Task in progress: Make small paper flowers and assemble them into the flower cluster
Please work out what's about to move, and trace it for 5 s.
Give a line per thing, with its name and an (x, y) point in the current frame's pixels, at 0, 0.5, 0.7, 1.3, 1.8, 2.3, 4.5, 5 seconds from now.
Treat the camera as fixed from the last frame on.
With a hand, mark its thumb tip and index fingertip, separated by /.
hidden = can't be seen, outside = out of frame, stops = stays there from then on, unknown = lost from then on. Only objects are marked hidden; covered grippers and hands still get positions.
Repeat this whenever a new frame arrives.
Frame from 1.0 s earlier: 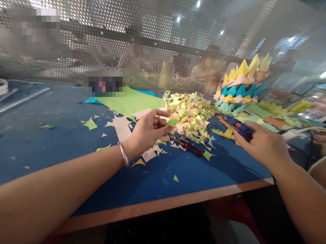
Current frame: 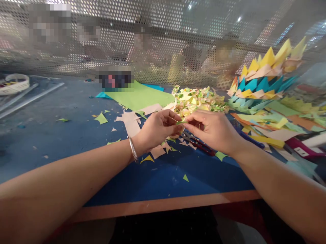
small green paper flower piece: (181, 123) (183, 122) (184, 123) (183, 121) (185, 119) (186, 121) (186, 128) (186, 125)
left hand: (186, 128)/(179, 123) (186, 130)/(182, 120) (186, 127)/(180, 120) (187, 128)/(181, 115) (186, 122)/(179, 113) (185, 119)/(179, 117) (183, 128)/(181, 127) (183, 122)/(179, 123)

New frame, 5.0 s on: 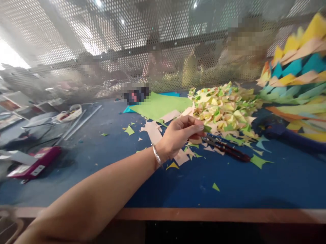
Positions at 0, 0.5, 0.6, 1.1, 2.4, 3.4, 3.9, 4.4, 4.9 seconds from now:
small green paper flower piece: (207, 129) (205, 128) (203, 124) (204, 122) (203, 121) (204, 121) (199, 124) (197, 124) (196, 124)
left hand: (203, 126)/(199, 128) (205, 125)/(201, 125) (205, 125)/(201, 125) (206, 123)/(198, 121) (209, 129)/(198, 121) (209, 127)/(200, 123) (202, 128)/(196, 123) stops

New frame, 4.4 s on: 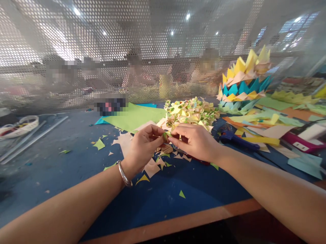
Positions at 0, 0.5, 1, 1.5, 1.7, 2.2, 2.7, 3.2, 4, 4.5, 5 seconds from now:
blue hot glue gun: (235, 139) (235, 139) (235, 139) (235, 139) (235, 139) (235, 139) (233, 138) (231, 137) (247, 131) (228, 141) (204, 153)
small green paper flower piece: (166, 136) (165, 136) (165, 135) (167, 135) (167, 135) (170, 136) (168, 137) (166, 134) (169, 136) (169, 139) (171, 142)
left hand: (168, 136)/(163, 135) (167, 136)/(163, 135) (166, 137)/(164, 134) (166, 138)/(164, 134) (167, 138)/(165, 134) (169, 139)/(164, 131) (165, 137)/(161, 133) (163, 135)/(160, 133) (165, 137)/(161, 136) (166, 141)/(164, 139) (167, 144)/(167, 142)
right hand: (170, 139)/(175, 142) (170, 138)/(174, 140) (172, 138)/(174, 141) (174, 137)/(176, 141) (173, 137)/(175, 142) (174, 136)/(178, 141) (184, 131)/(189, 135) (234, 142)/(234, 136) (248, 136)/(249, 144) (219, 151)/(225, 163) (202, 161)/(201, 165)

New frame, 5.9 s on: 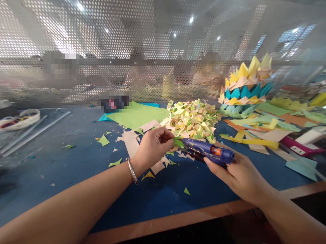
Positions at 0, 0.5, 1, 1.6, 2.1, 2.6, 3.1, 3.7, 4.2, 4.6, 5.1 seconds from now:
blue hot glue gun: (210, 150) (210, 151) (217, 147) (227, 136) (232, 139) stops
small green paper flower piece: (179, 142) (179, 143) (179, 144) (177, 138) (174, 136) (173, 135) (175, 136) (173, 137) (174, 139) (174, 141) (174, 135)
left hand: (175, 143)/(174, 142) (175, 143)/(174, 142) (175, 144)/(175, 145) (175, 137)/(172, 138) (173, 136)/(170, 137) (174, 136)/(170, 135) (176, 134)/(173, 137) (174, 139)/(172, 132) (176, 142)/(174, 136) (171, 141)/(172, 140) (174, 137)/(172, 137)
right hand: (207, 158)/(207, 163) (208, 159)/(207, 161) (215, 155)/(214, 159) (224, 139)/(231, 135) (181, 138)/(183, 141) (179, 137)/(183, 139) (179, 137)/(182, 140) (178, 139)/(181, 142) (178, 141)/(177, 142) (177, 142)/(175, 141) (180, 138)/(177, 136)

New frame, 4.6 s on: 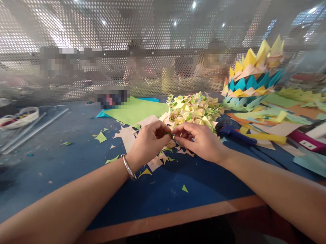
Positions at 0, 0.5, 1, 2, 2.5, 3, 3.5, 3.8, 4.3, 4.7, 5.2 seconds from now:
small green paper flower piece: (172, 136) (172, 131) (174, 132) (171, 130) (172, 130) (172, 132) (171, 133) (173, 143) (177, 152) stops
left hand: (169, 137)/(170, 135) (171, 132)/(169, 133) (174, 134)/(171, 134) (172, 133)/(169, 124) (169, 132)/(167, 120) (169, 131)/(167, 122) (170, 134)/(168, 123) (169, 142)/(175, 134) (163, 133)/(169, 131) (144, 123)/(149, 121) (145, 130)/(146, 131)
right hand: (175, 138)/(172, 136) (178, 134)/(175, 132) (177, 134)/(175, 136) (177, 134)/(176, 135) (175, 135)/(176, 134) (175, 136)/(175, 135) (175, 137)/(175, 135) (181, 131)/(181, 133) (191, 145)/(193, 146) (196, 148)/(197, 149) (194, 146)/(196, 147)

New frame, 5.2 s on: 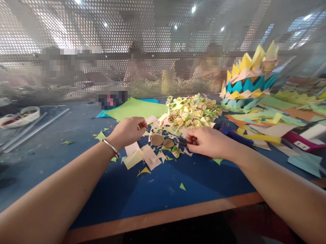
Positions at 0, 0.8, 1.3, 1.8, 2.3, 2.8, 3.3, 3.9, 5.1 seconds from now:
pale pink paper rectangle: (150, 157) (151, 159) (158, 133) (176, 137) (180, 129) (180, 127) (190, 113) (166, 136) (155, 146)
small brown cardboard disc: (169, 143) (169, 143) (169, 143) (169, 143) (169, 143) (165, 135) (143, 109) (136, 103) (150, 117)
left hand: (145, 130)/(146, 131) (148, 154)/(145, 152) (157, 125)/(157, 120) (171, 127)/(171, 121) (172, 144)/(169, 142) (168, 136)/(166, 133) (143, 110)/(142, 110) (135, 103)/(136, 106) (149, 119)/(148, 121)
right hand: (192, 146)/(194, 146) (187, 143)/(192, 147) (184, 141)/(191, 146) (179, 132)/(183, 136) (184, 126)/(187, 129) (184, 125)/(187, 128) (195, 112)/(197, 118) (168, 130)/(171, 133) (153, 116)/(155, 120)

